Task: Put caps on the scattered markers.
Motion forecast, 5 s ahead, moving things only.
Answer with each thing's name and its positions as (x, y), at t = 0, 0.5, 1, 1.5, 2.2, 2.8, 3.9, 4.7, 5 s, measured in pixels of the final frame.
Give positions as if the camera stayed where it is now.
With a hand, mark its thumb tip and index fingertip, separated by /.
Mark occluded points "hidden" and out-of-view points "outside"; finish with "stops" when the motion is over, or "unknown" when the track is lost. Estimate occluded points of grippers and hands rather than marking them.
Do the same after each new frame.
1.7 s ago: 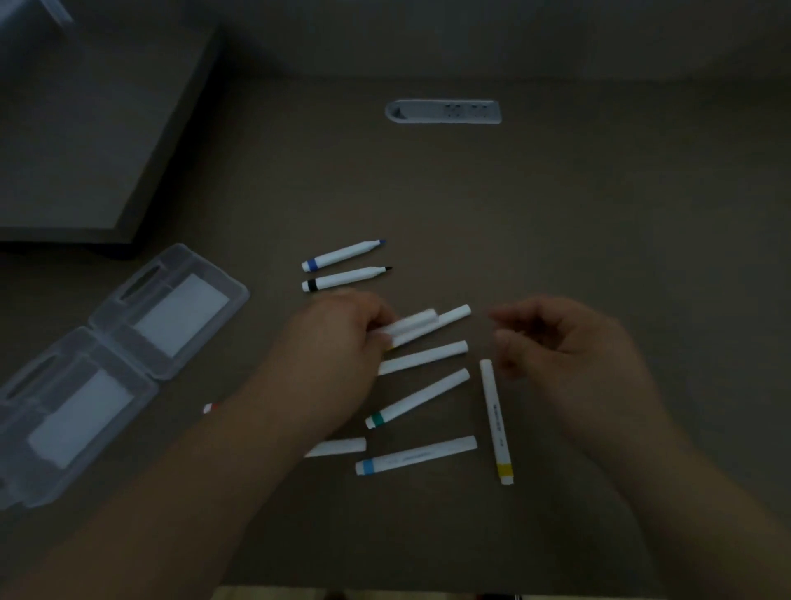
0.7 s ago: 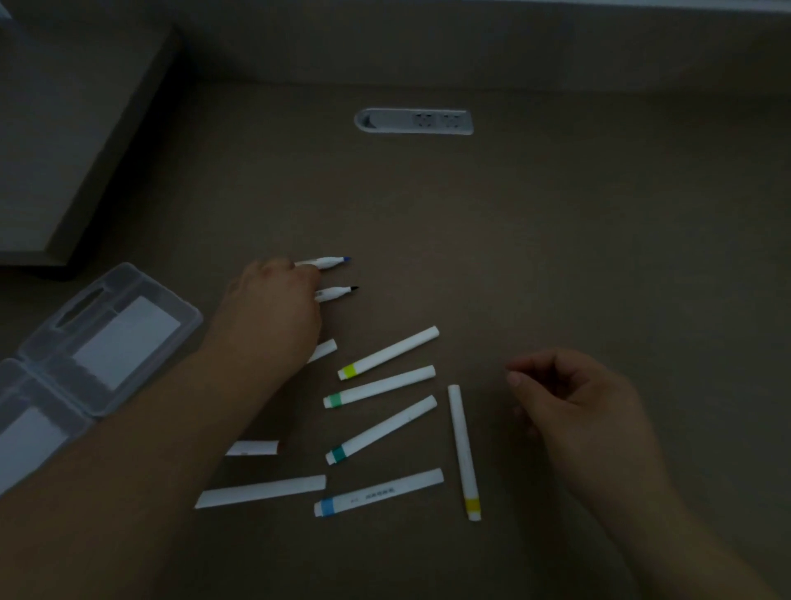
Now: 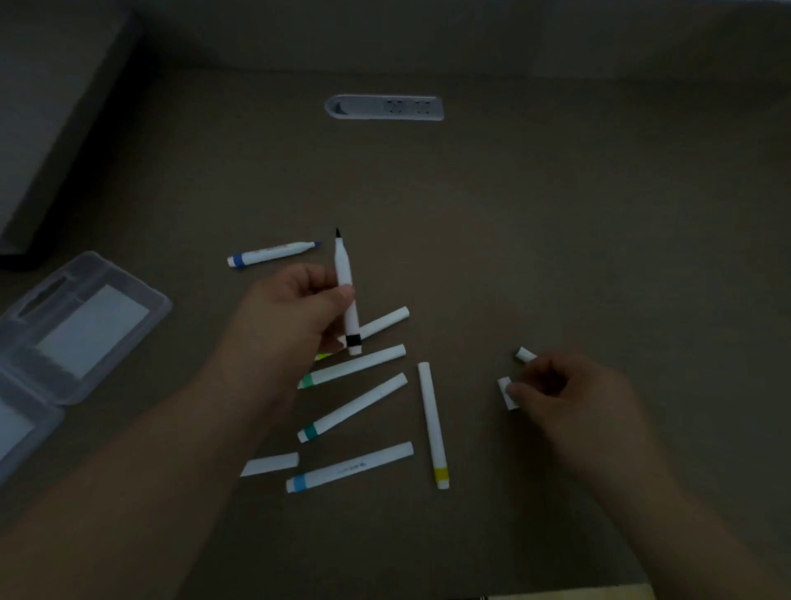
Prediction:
black-banded marker: (347, 293) (416, 332) (436, 346) (434, 379) (423, 384) (302, 341) (247, 366) stops
dark blue-banded marker: (273, 254) (273, 254) (273, 254) (273, 254) (273, 254) (273, 254) (284, 248) (365, 318) (382, 366)
black marker's white cap: (508, 393) (492, 382) (487, 379) (498, 349) (455, 374) (332, 323) hidden hidden hidden
blue marker's white cap: (526, 356) (526, 356) (526, 356) (526, 356) (526, 356) (526, 356) (449, 339) (407, 323) (427, 279)
left hand: (348, 287)/(355, 279) (412, 326)/(420, 321) (429, 339)/(440, 331) (425, 375)/(445, 361) (417, 382)/(439, 378) (295, 347)/(306, 326) (271, 247)/(275, 242) (363, 325)/(372, 317) (383, 376)/(389, 362)
right hand: (505, 381)/(516, 383) (481, 393)/(481, 371) (481, 372)/(465, 368) (502, 353)/(494, 330) (468, 366)/(459, 362) (550, 328)/(539, 322) (440, 348)/(443, 333) (400, 331)/(405, 307) (427, 285)/(430, 258)

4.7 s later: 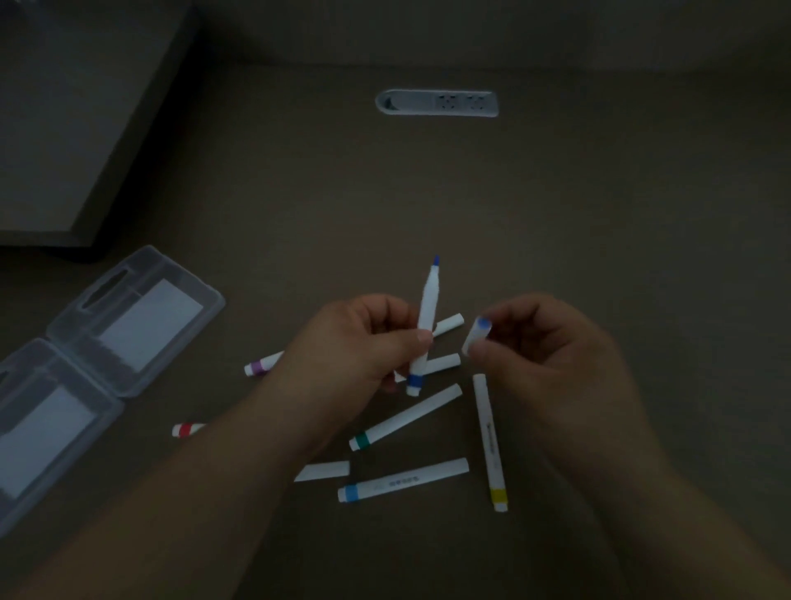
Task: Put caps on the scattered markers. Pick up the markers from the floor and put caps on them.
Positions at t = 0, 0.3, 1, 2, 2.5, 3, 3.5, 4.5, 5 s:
dark blue-banded marker: (425, 327) (444, 380) (463, 417) (518, 439) (518, 439) (518, 439) hidden hidden hidden
blue marker's white cap: (476, 335) (502, 291) (477, 358) hidden hidden hidden hidden hidden hidden
left hand: (425, 334)/(434, 326) (446, 391)/(454, 376) (466, 428)/(474, 414) (451, 381)/(427, 285) unknown
right hand: (467, 344)/(476, 319) (500, 296)/(507, 267) (469, 358)/(479, 345) (485, 362)/(507, 286) unknown

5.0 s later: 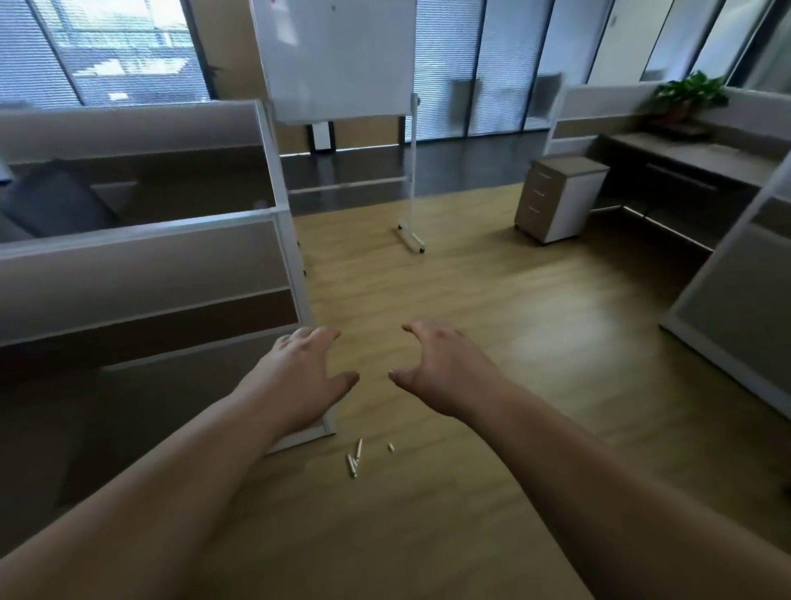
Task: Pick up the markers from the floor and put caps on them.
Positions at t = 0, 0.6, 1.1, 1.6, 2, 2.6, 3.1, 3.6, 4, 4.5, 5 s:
brown-banded marker: (351, 465) (351, 465) (351, 465) (351, 465) (351, 465) (351, 465) (352, 462) (349, 464) (342, 467) (342, 455) (348, 447)
left hand: (361, 369)/(337, 321) (422, 323)/(400, 300) (404, 371)/(389, 357) (373, 411)/(363, 399) (363, 439)/(352, 431) (356, 455)/(349, 454) (354, 457)/(349, 461) (351, 467)/(347, 465) (344, 467)/(343, 468) (342, 453)/(343, 454) (348, 445)/(349, 446)
right hand: (387, 371)/(403, 323) (447, 324)/(449, 299) (423, 370)/(422, 351) (387, 402)/(392, 385) (378, 426)/(381, 410) (367, 451)/(367, 440) (366, 458)/(364, 453) (365, 458)/(363, 454) (358, 463)/(354, 463) (357, 462)/(357, 461) (362, 456)/(360, 455)

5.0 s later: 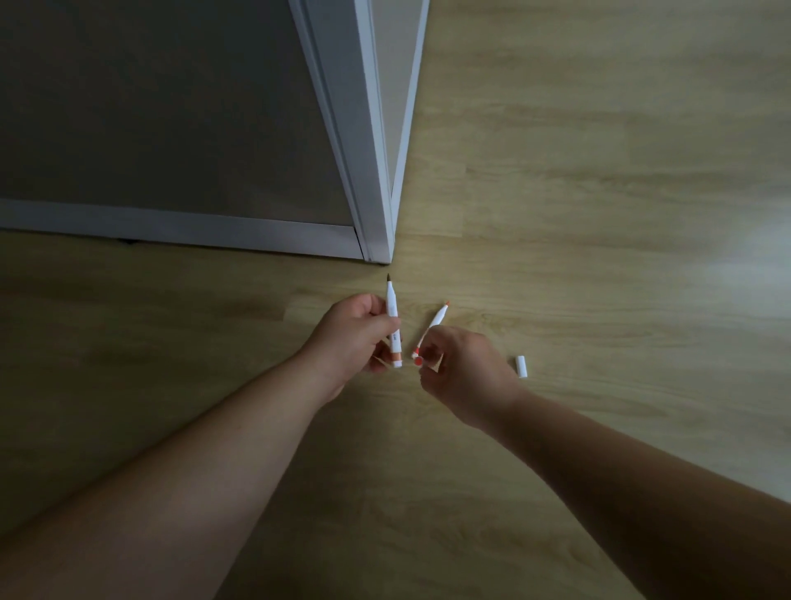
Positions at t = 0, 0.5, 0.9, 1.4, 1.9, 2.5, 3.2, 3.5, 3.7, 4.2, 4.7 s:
brown-banded marker: (393, 322) (407, 330) (433, 330) (441, 327) (465, 357) (465, 349) (439, 361) (391, 339) (400, 337) (404, 332) (411, 324)
orange-banded marker: (433, 325) (433, 325) (433, 325) (433, 325) (433, 325) (433, 325) (433, 325) (433, 325) (433, 325) (453, 320) (449, 311)
orange marker's white cap: (420, 361) (425, 392) (429, 390) (429, 390) (429, 390) (429, 390) (429, 390) (429, 390) (426, 388) (465, 380) (493, 349)
brown marker's white cap: (522, 366) (522, 366) (520, 361) (464, 365) (481, 289) (466, 287) (444, 343) (389, 329) (396, 328) hidden hidden
left hand: (394, 319)/(397, 324) (403, 324)/(407, 328) (419, 329)/(422, 330) (425, 325)/(428, 326) (442, 352)/(445, 347) (447, 353)/(450, 344) (428, 376)/(434, 372) (383, 359)/(377, 362) (388, 359)/(387, 359) (436, 321)/(436, 318) (449, 317)/(447, 320)
right hand: (427, 368)/(421, 364) (433, 388)/(432, 380) (520, 357)/(534, 358) (464, 372)/(466, 369) (472, 303)/(484, 289) (460, 296)/(472, 282) (453, 344)/(457, 335) (453, 375)/(446, 371) (428, 386)/(425, 375) (460, 379)/(459, 377) (486, 356)/(485, 354)

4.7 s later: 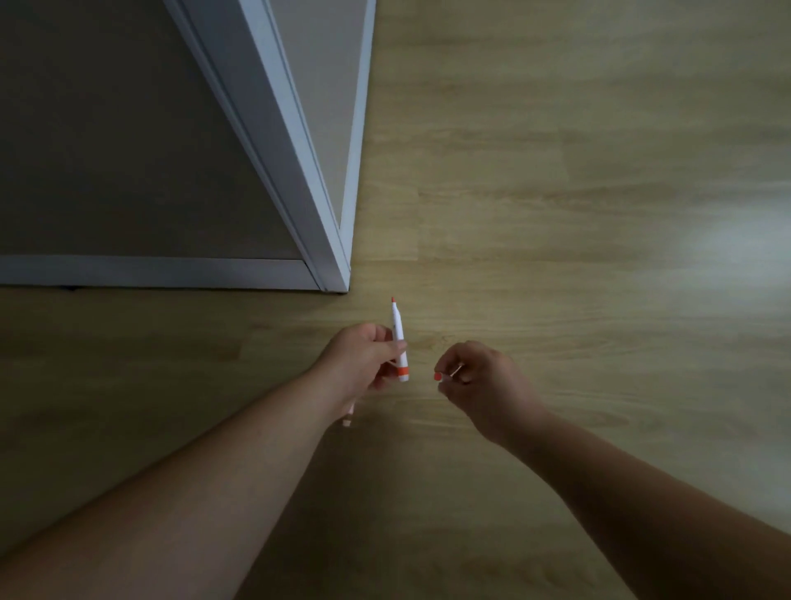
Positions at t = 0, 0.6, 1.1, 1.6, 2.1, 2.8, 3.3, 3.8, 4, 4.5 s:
brown-banded marker: (349, 414) (349, 414) (349, 414) (349, 414) (349, 386) (374, 361) (435, 416) hidden hidden hidden
orange-banded marker: (399, 340) (384, 377) (395, 387) (396, 412) (396, 380) (428, 384) hidden hidden hidden hidden
orange marker's white cap: (442, 376) (425, 317) (421, 327) (410, 369) (408, 340) (426, 350) (567, 309) hidden hidden hidden
brown marker's white cap: hidden hidden hidden (352, 358) (352, 357) (372, 328) (434, 317) hidden hidden hidden
left hand: (402, 345)/(401, 348) (399, 378)/(407, 374) (409, 388)/(415, 383) (409, 411)/(415, 407) (357, 372)/(354, 375) (376, 365)/(374, 363) (448, 438)/(440, 402) unknown
right hand: (441, 382)/(439, 380) (428, 319)/(432, 305) (425, 328)/(427, 315) (410, 369)/(411, 358) (404, 352)/(408, 353) (420, 365)/(420, 355) (530, 358)/(520, 354) unknown

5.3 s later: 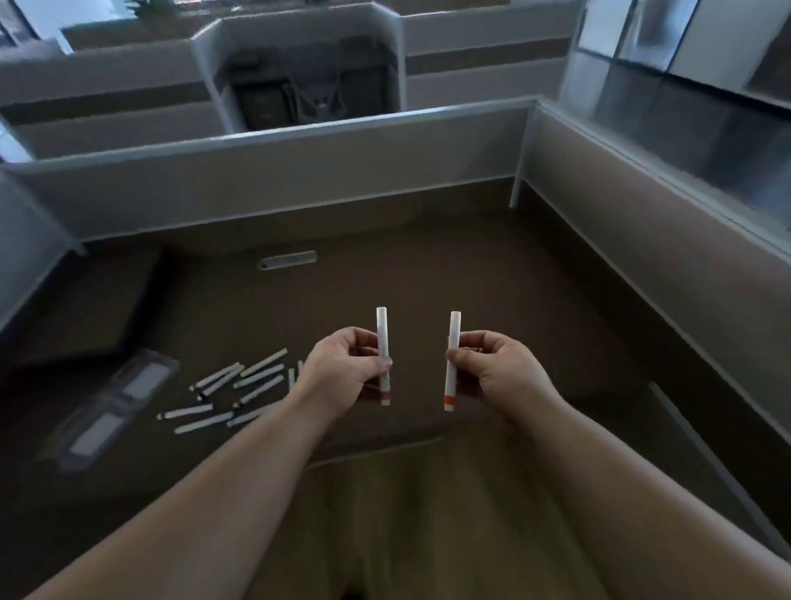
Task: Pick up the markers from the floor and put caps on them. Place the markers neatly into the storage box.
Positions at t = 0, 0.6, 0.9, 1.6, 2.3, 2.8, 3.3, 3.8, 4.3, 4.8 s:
purple-banded marker: (215, 376) (215, 376) (215, 376) (215, 376) (215, 376) (238, 368) (287, 332) (300, 318) (288, 318) (288, 318)
black-banded marker: (221, 382) (221, 382) (221, 382) (221, 382) (221, 382) (231, 374) (279, 337) (290, 323) (274, 323) (274, 323)
brown-banded marker: (383, 356) (197, 365) (208, 371) (254, 374) (244, 372) (246, 366) (291, 332) (305, 319) (293, 323) (272, 321)
orange-banded marker: (452, 361) (265, 357) (254, 366) (262, 363) (259, 351) (256, 343) (300, 313) (318, 303) (303, 314) (287, 327)
orange marker's white cap: (455, 324) (284, 339) (271, 351) (274, 354) hidden hidden hidden hidden hidden hidden
brown marker's white cap: (382, 319) (196, 342) (207, 349) (255, 358) hidden hidden hidden hidden hidden hidden
red-banded marker: (185, 412) (185, 412) (185, 412) (185, 412) (185, 412) (194, 409) (252, 370) (268, 359) (286, 358) (286, 358)
lime-banded marker: (263, 362) (263, 362) (263, 362) (263, 362) (263, 362) (253, 364) (297, 329) (308, 317) (292, 322) (276, 319)
light green-banded marker: (258, 376) (258, 376) (258, 376) (258, 376) (258, 376) (255, 375) (297, 343) (309, 328) (289, 332) (277, 330)
dark green-banded marker: (258, 391) (258, 391) (258, 391) (258, 391) (258, 391) (260, 383) (301, 346) (314, 331) (289, 342) (278, 336)
light blue-banded marker: (252, 414) (252, 414) (252, 414) (252, 414) (252, 414) (254, 412) (297, 371) (308, 355) (293, 360) (283, 350)
plain white marker: (204, 423) (204, 423) (204, 423) (204, 423) hidden hidden hidden (289, 338) (255, 339) (255, 339)
left hand: (389, 363)/(385, 351) (208, 370)/(205, 361) (217, 375)/(213, 365) (257, 379)/(254, 368) (222, 394)/(209, 369) (246, 381)/(239, 362) (291, 346)/(288, 331) (303, 330)/(299, 316) (251, 345)/(239, 325) (200, 366)/(181, 346)
right hand: (448, 354)/(448, 346) (278, 355)/(281, 353) (266, 367)/(268, 364) (268, 366)/(274, 354) (239, 389)/(253, 356) (247, 383)/(254, 351) (293, 344)/(301, 321) (308, 330)/(318, 310) (291, 337)/(302, 314) (228, 350)/(239, 323)

